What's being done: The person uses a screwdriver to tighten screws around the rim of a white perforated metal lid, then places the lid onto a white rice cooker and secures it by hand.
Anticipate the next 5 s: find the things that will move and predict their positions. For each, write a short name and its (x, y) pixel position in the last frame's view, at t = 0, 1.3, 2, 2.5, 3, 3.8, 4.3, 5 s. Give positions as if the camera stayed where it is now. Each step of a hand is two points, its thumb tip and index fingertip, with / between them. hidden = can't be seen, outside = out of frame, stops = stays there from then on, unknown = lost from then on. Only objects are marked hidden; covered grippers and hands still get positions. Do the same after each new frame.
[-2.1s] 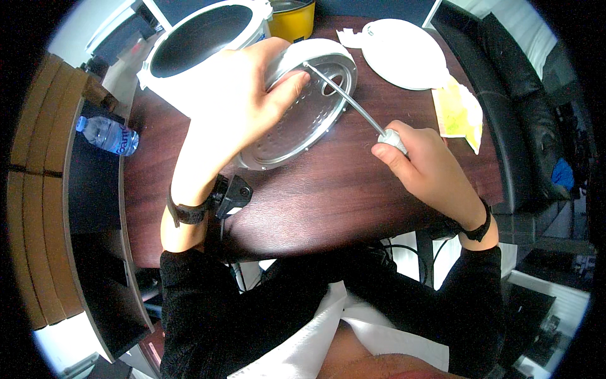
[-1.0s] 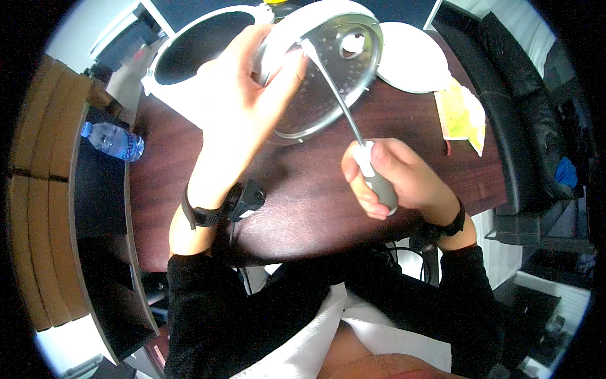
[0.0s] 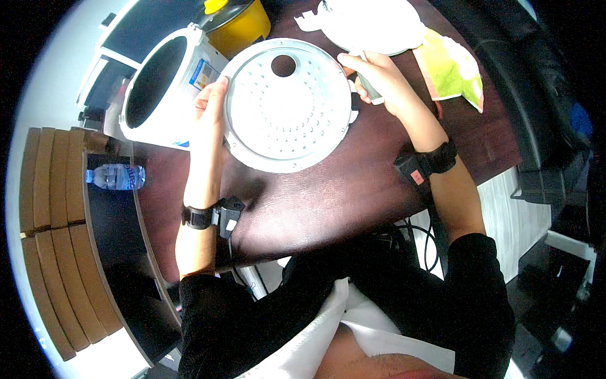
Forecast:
round perforated metal lid: (286, 106) (295, 129) (295, 128) (297, 124) (300, 125) (299, 150) (299, 149) (303, 146)
gray-handled screwdriver: (358, 59) (333, 66) (333, 61) (344, 58) (345, 57) (344, 78) stops
left hand: (220, 80)/(234, 82) (223, 116)/(239, 115) (233, 115)/(246, 117) (262, 159)/(246, 104) (266, 161)/(242, 100) (252, 138)/(253, 139) (250, 147)/(249, 134) (256, 144)/(254, 129)
right hand: (340, 56)/(341, 68) (335, 86)/(340, 86) (334, 85)/(340, 82) (341, 78)/(346, 75) (343, 77)/(348, 75) (351, 89)/(362, 84) (376, 68)/(382, 62) (416, 36)/(412, 41)

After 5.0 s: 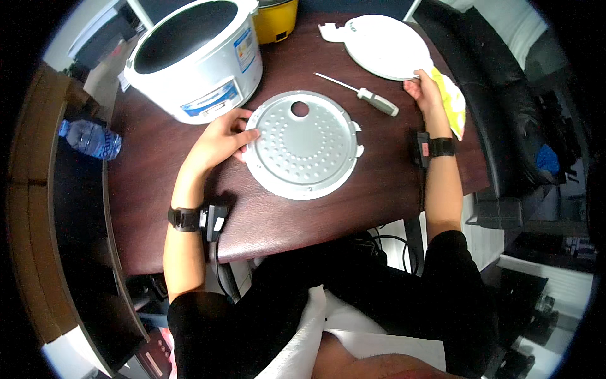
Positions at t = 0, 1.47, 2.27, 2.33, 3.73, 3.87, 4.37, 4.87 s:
round perforated metal lid: (302, 145) (309, 136) (286, 119) (287, 119) (189, 36) (189, 35) (191, 57) (191, 56)
white plastic outer lid: (388, 47) (403, 58) (378, 56) stops
white rice cooker body: (195, 62) (195, 62) (195, 62) (195, 62) (195, 62) (195, 61) (195, 94) (193, 101)
left hand: (258, 133)/(255, 119) (270, 124)/(268, 102) (214, 108)/(223, 83) (208, 110)/(220, 84) (130, 60)/(129, 42) (132, 62)/(133, 44) (120, 65)/(131, 60) (134, 69)/(140, 52)
right hand: (415, 69)/(409, 73) (445, 65)/(441, 65) (391, 85)/(389, 100) (387, 83)/(377, 98) outside/(233, 3) outside/(232, 0) (256, 86)/(257, 49) (248, 95)/(254, 36)

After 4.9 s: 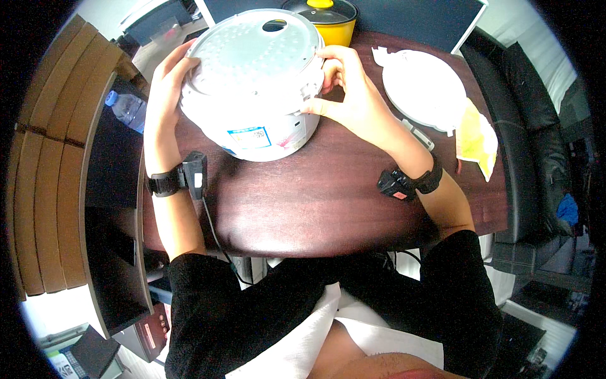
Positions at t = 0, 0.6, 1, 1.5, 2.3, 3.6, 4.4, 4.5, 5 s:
white rice cooker body: (254, 106) (257, 104) (257, 104) (253, 106) (254, 109) (257, 108) (265, 112) (265, 111) (266, 106)
left hand: (192, 58)/(199, 42) (183, 62)/(192, 43) (182, 64)/(187, 35) (181, 66)/(189, 37) (189, 65)/(198, 36) (198, 65)/(200, 50) (288, 124)/(271, 80) (290, 122)/(273, 82) (284, 118)/(267, 84)
right hand: (303, 108)/(316, 54) (304, 111)/(312, 77) (307, 100)/(310, 78) (306, 101)/(308, 81) (310, 99)/(317, 82) (311, 103)/(313, 84) (305, 118)/(308, 99) (306, 118)/(309, 100) (421, 68)/(425, 63)

